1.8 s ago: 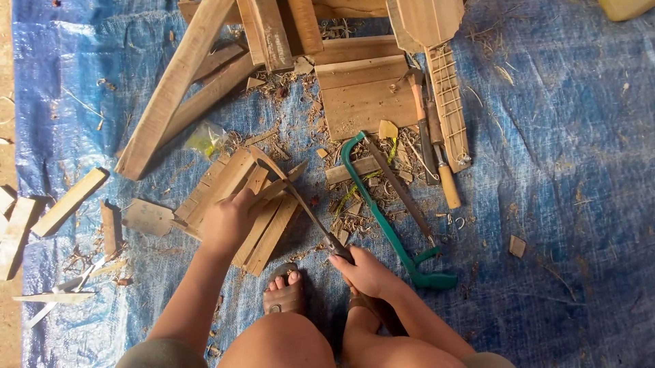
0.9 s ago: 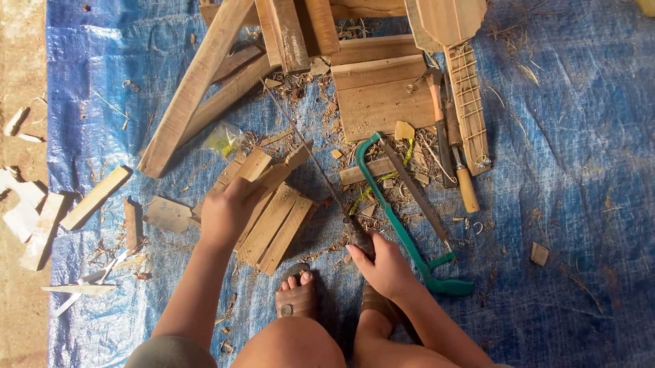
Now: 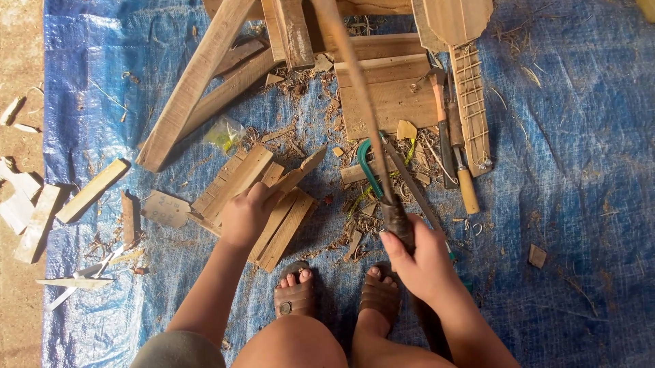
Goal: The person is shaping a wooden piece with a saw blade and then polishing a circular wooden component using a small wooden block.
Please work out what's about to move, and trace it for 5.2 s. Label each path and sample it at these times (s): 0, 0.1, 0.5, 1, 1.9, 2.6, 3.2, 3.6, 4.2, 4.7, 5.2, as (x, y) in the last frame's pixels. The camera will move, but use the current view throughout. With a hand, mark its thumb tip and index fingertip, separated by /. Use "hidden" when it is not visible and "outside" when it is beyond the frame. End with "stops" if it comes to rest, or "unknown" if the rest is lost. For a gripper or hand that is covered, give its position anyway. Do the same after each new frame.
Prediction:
long-handled curved billhook knife: (388, 194) (403, 194) (339, 224) (341, 209) (333, 227) (357, 205) (343, 218) (345, 216) (333, 226) stops
round wooden piece with square tab: (283, 186) (284, 186) (288, 190) (287, 171) (276, 195) (264, 209) (255, 202) (277, 200) stops
left hand: (279, 192)/(265, 197) (277, 192)/(264, 198) (278, 197)/(269, 202) (283, 176)/(263, 184) (268, 200)/(251, 197) (245, 192)/(247, 204) (233, 189)/(218, 201) (278, 205)/(264, 205) (283, 209)/(273, 214) (278, 207)/(267, 212) (278, 207)/(264, 211)
right hand: (382, 233)/(387, 234) (391, 238)/(392, 222) (345, 247)/(355, 260) (351, 244)/(354, 252) (343, 259)/(353, 265) (359, 239)/(359, 239) (351, 253)/(353, 253) (352, 250)/(354, 252) (343, 253)/(353, 264) (343, 252)/(349, 265) (337, 260)/(343, 262)

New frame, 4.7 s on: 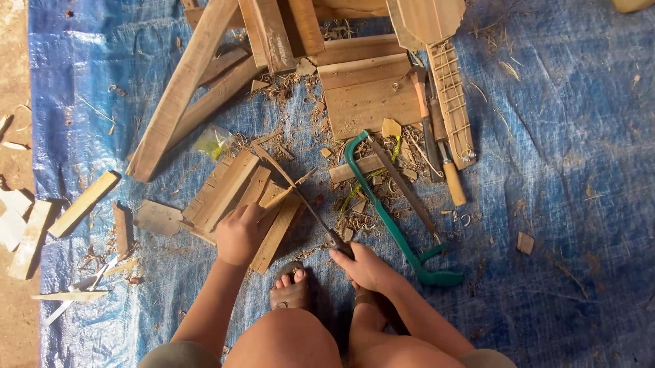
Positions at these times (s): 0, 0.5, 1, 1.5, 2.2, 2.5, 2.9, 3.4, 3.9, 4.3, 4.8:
long-handled curved billhook knife: (325, 228) (321, 228) (335, 202) (352, 218) (361, 223) stops
round wooden piece with square tab: (272, 204) (273, 203) (255, 202) (238, 215) (319, 242) (330, 234) (330, 234) (331, 232) (324, 237) (283, 221) (283, 218)
uneven slatted wooden panel: (244, 204) (244, 204) (244, 204) (244, 204) (244, 204) (244, 204) (242, 205) (161, 243) (150, 288) stops
left hand: (269, 210)/(258, 216) (269, 210)/(256, 215) (245, 202)/(228, 207) (204, 205)/(199, 215) (295, 225)/(292, 232) (269, 229)/(240, 211) (279, 266)/(251, 212) (219, 270)/(153, 241) (210, 287)/(144, 276) (289, 248)/(258, 209) (308, 241)/(286, 203)
right hand: (335, 251)/(342, 264) (331, 260)/(336, 262) (340, 239)/(349, 232) (369, 254)/(382, 245) (350, 247)/(360, 238) (357, 240)/(357, 237) (358, 241)/(358, 238) (365, 242)/(357, 238) (359, 246)/(354, 245) (321, 241)/(323, 233) (374, 253)/(384, 239)

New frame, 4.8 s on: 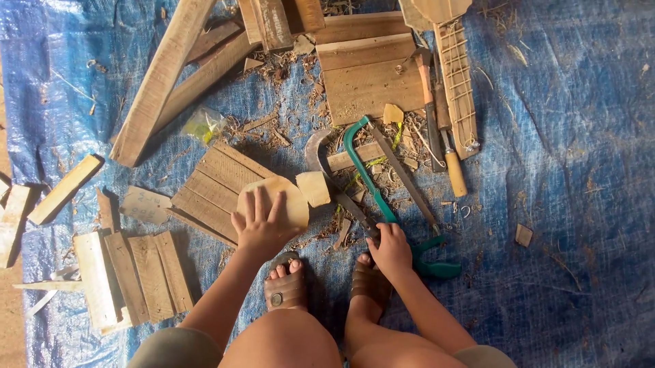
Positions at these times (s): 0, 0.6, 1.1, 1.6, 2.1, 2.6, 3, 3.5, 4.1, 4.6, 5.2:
long-handled curved billhook knife: (359, 216) (362, 213) (344, 218) (334, 214) (334, 219) (322, 227) (327, 224) (329, 221) (331, 221) (330, 224) (363, 211)
round wooden piece with square tab: (276, 205) (268, 208) (268, 192) (256, 187) (263, 183) (267, 183) (261, 189) (266, 188) (267, 187) (279, 189) (261, 189)
left hand: (302, 229)/(280, 189) (277, 230)/(255, 172) (270, 196)/(252, 188) (256, 197)/(250, 188) (262, 194)/(258, 192) (261, 197)/(257, 198) (256, 196)/(250, 194) (264, 197)/(258, 192) (266, 194)/(258, 192) (273, 203)/(272, 198) (258, 195)/(252, 192)
right hand: (370, 241)/(380, 228) (375, 237)/(383, 225) (351, 244)/(355, 224) (335, 232)/(342, 230) (333, 234)/(342, 244) (322, 238)/(329, 248) (327, 238)/(335, 238) (330, 238)/(336, 242) (329, 238)/(334, 242) (328, 240)/(335, 244) (353, 221)/(357, 228)

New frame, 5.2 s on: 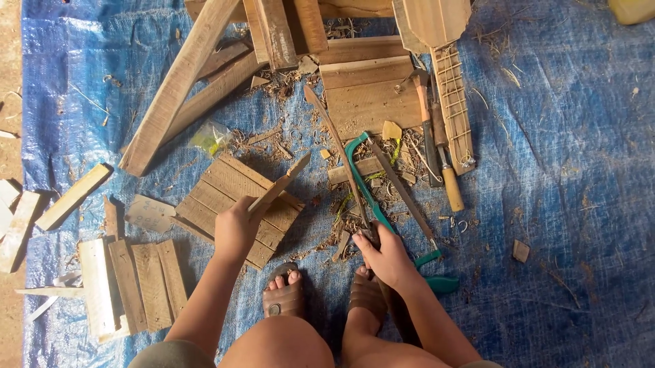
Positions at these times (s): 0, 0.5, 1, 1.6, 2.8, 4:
long-handled curved billhook knife: (366, 225) (377, 218) (381, 228) stops
round wooden piece with square tab: (266, 201) (268, 227) (267, 225) (288, 237) (293, 238) (280, 227)
left hand: (264, 208)/(258, 204) (253, 208)/(244, 218) (250, 200)/(238, 205) (296, 277)/(290, 217) (296, 279)/(279, 214) (286, 249)/(286, 223)
right hand: (356, 235)/(360, 242) (375, 233)/(385, 237) (378, 242)/(393, 239) (320, 216)/(337, 203) (321, 218)/(325, 220) (328, 272)/(318, 254)

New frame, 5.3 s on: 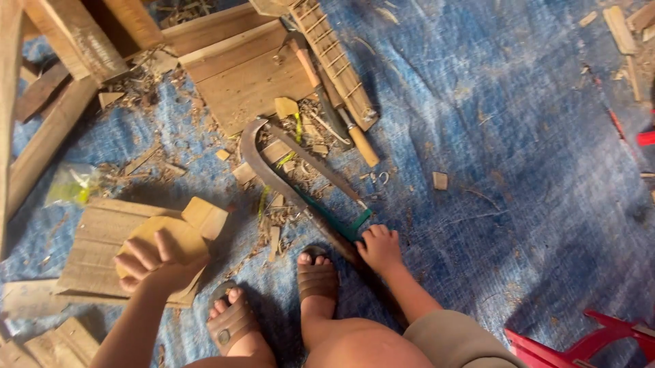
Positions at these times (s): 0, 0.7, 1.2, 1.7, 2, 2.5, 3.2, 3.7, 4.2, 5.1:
green-framed hacksaw: (325, 196) (337, 182) (379, 157) (190, 196) (164, 210) (154, 211) (152, 211) (183, 213) (216, 233) (192, 231)
left hand: (204, 249)/(155, 233) (201, 251)/(153, 236) (204, 246)/(154, 227) (216, 250)/(162, 232) (214, 252)/(162, 238) (215, 252)/(161, 239) (212, 252)/(158, 236) (218, 255)/(165, 233) (210, 250)/(157, 231) (207, 244)/(152, 227)
right hand: (360, 242)/(367, 239) (375, 224)/(377, 217) (422, 208)/(435, 213) (273, 244)/(283, 267) (244, 252)/(261, 274) (240, 251)/(257, 266) (236, 252)/(252, 264) (265, 260)/(268, 272) (295, 280)/(300, 295) (275, 279)/(284, 292)

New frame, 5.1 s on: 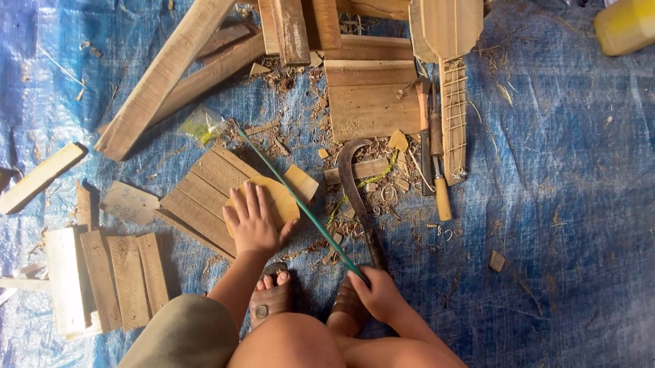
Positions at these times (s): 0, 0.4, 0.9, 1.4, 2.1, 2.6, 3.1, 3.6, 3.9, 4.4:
green-framed hacksaw: (301, 204) (311, 210) (306, 212) (273, 166) (321, 217) (283, 182) (316, 225) (280, 173) (303, 199) (327, 222)
left hand: (295, 219)/(258, 186) (294, 226)/(261, 190) (290, 217)/(255, 182) (296, 224)/(257, 192) (304, 226)/(271, 192) (299, 233)/(266, 199) (296, 225)/(257, 193) stops
right hand: (350, 276)/(352, 290) (364, 274)/(360, 289) (355, 278)/(362, 296) (320, 233)/(322, 251) (363, 279)/(369, 298) (325, 244)/(339, 272) (366, 289)/(366, 301) (328, 236)/(333, 254) (354, 264)/(353, 278) (392, 281)/(404, 306)

